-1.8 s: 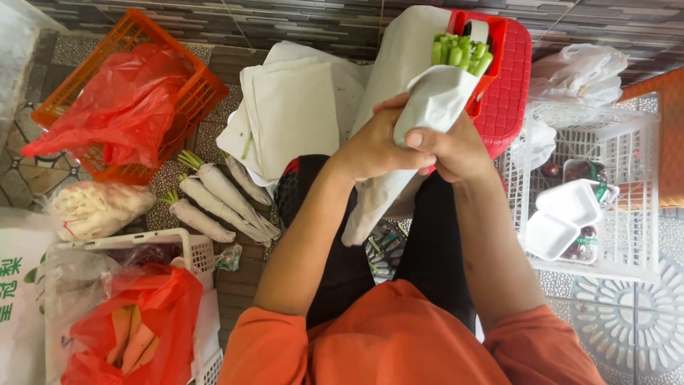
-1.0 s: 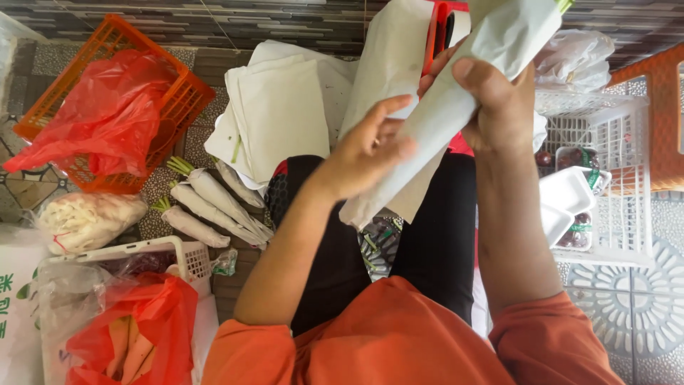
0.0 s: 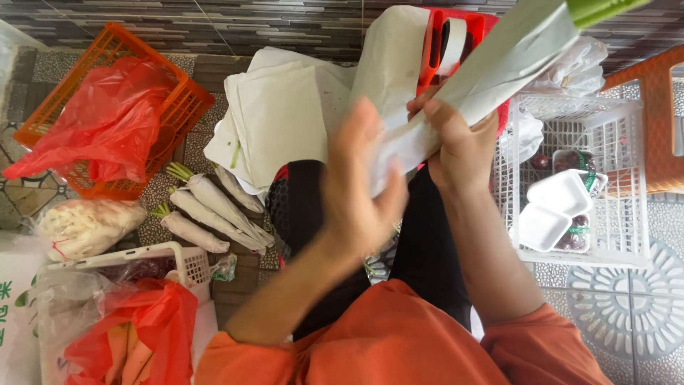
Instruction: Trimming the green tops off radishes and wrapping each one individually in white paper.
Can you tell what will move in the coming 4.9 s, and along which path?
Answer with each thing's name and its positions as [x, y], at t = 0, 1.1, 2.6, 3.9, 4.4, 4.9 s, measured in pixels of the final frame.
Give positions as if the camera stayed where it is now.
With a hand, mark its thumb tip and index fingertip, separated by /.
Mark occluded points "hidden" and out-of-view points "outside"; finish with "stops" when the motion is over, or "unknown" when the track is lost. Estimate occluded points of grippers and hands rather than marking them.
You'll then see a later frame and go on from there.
paper-wrapped radish with green stalks: [481, 83] [464, 114] [377, 91] [395, 138] [365, 124] [371, 134]
left hand: [405, 165]/[396, 132] [387, 229]/[378, 248] [401, 96]/[388, 82] [380, 115]/[375, 105] [398, 127]/[366, 78] [401, 137]/[389, 117]
right hand: [427, 108]/[439, 92] [460, 147]/[431, 102] [379, 120]/[394, 118] [350, 164]/[363, 154] [341, 158]/[368, 133] [342, 161]/[374, 131]

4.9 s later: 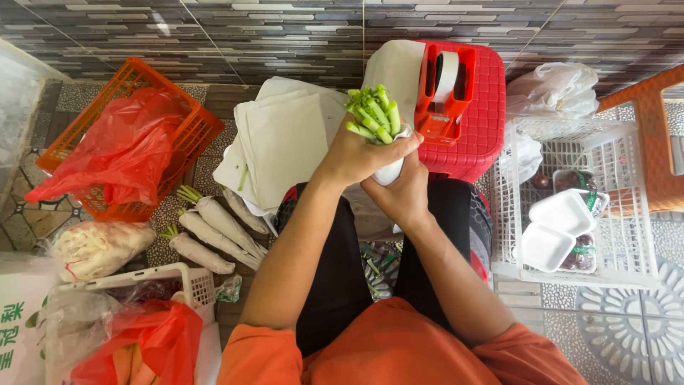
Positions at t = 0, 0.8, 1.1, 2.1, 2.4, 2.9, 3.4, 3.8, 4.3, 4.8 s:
paper-wrapped radish with green stalks: [385, 148] [467, 112] [484, 109] [465, 135] [480, 130] [457, 160] [482, 141] [472, 118] [497, 167] [491, 178]
left hand: [414, 152]/[404, 132] [416, 162]/[425, 114] [429, 157]/[430, 154] [461, 199]/[495, 187] [458, 131]/[482, 112] [420, 155]/[417, 150] [377, 147]/[361, 153] [438, 140]/[427, 123] [446, 134]/[428, 132] [450, 166]/[460, 171]
right hand: [354, 171]/[388, 146] [475, 86]/[476, 80] [507, 77]/[506, 78] [512, 107]/[501, 116] [519, 111]/[503, 118] [458, 187]/[473, 124] [487, 177]/[495, 161] [455, 121]/[457, 129] [486, 182]/[470, 183] [492, 199]/[471, 200]

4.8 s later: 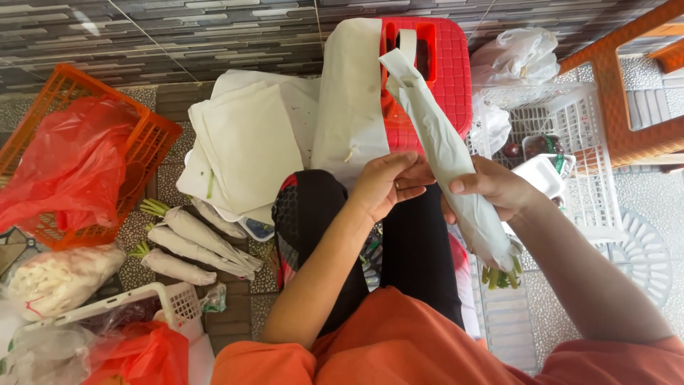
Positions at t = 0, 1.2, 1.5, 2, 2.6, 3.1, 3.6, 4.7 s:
paper-wrapped radish with green stalks: [449, 163] [425, 138] [422, 132] [425, 135] [423, 141] [423, 172] [424, 173] [422, 151]
left hand: [409, 155]/[420, 159] [415, 157]/[419, 154] [407, 163]/[409, 158] [404, 148]/[395, 140] [409, 140]/[397, 125] [403, 115]/[392, 119] [413, 110]/[416, 116] [395, 150]/[396, 151]
right hand: [453, 183]/[434, 187] [430, 156]/[428, 147] [425, 149]/[427, 142] [424, 153]/[426, 147] [425, 165]/[426, 159] [429, 190]/[429, 184] [431, 195]/[430, 189] [431, 181]/[431, 163]

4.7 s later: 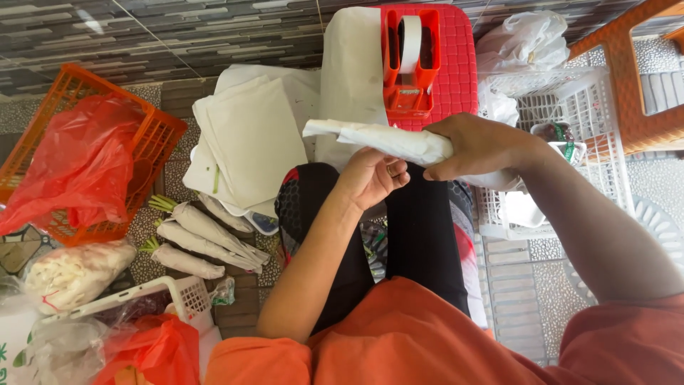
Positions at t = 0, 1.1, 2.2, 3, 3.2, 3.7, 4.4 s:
paper-wrapped radish with green stalks: [422, 148] [420, 140] [409, 154] [389, 170] [385, 182] [425, 69] [414, 109]
left hand: [395, 148]/[396, 148] [404, 154]/[403, 163] [352, 116]/[338, 94] [348, 170]/[353, 156] [355, 168]/[360, 162] [399, 130]/[385, 121] [377, 113]/[400, 124]
right hand: [432, 178]/[431, 160] [416, 169]/[418, 161] [408, 179]/[417, 150] [431, 202]/[404, 182] [423, 218]/[408, 204] [436, 116]/[428, 110] [446, 172]/[423, 165]

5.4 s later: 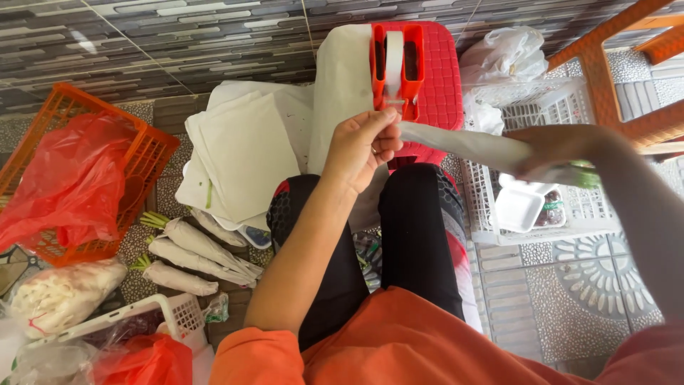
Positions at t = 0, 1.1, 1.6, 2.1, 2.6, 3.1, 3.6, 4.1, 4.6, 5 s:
paper-wrapped radish with green stalks: [492, 151] [388, 118] [393, 122] [391, 122] [385, 172] [394, 160] [392, 153] [371, 171] [369, 195] [379, 146]
left hand: [388, 111]/[394, 120] [406, 154]/[405, 156] [408, 142]/[405, 146] [402, 116]/[386, 122] [400, 90]/[414, 106] [414, 112]/[414, 120] [406, 156]/[408, 161] [395, 170]/[380, 127] [395, 165]/[400, 152] [386, 173]/[391, 163]
right hand: [527, 181]/[496, 148] [417, 134]/[417, 138] [412, 140]/[416, 143] [415, 148]/[418, 151] [420, 192]/[421, 192] [428, 186]/[431, 183] [439, 189]/[441, 183] [441, 206]/[426, 195] [439, 209]/[401, 193] [453, 172]/[421, 159]

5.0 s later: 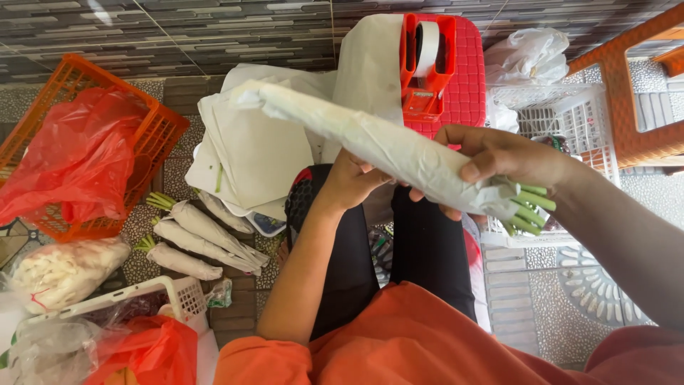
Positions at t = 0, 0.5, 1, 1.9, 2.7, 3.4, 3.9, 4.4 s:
paper-wrapped radish with green stalks: [393, 150] [395, 116] [346, 140] [248, 260] [183, 246] [121, 311] stops
red plastic bag of carrots: [144, 353] [144, 353] [144, 353] [144, 353] [144, 353] outside outside outside
left hand: [398, 177]/[404, 167] [381, 175]/[385, 176] [359, 175]/[363, 184] [271, 279]/[248, 240] [211, 243]/[196, 259] [175, 373]/[175, 375] outside outside
right hand: [468, 179]/[434, 165] [467, 141]/[427, 133] [400, 166]/[388, 151] [296, 244]/[269, 234] [273, 234]/[245, 215] [183, 329]/[175, 330] [172, 366]/[162, 379] [184, 370]/[175, 379]

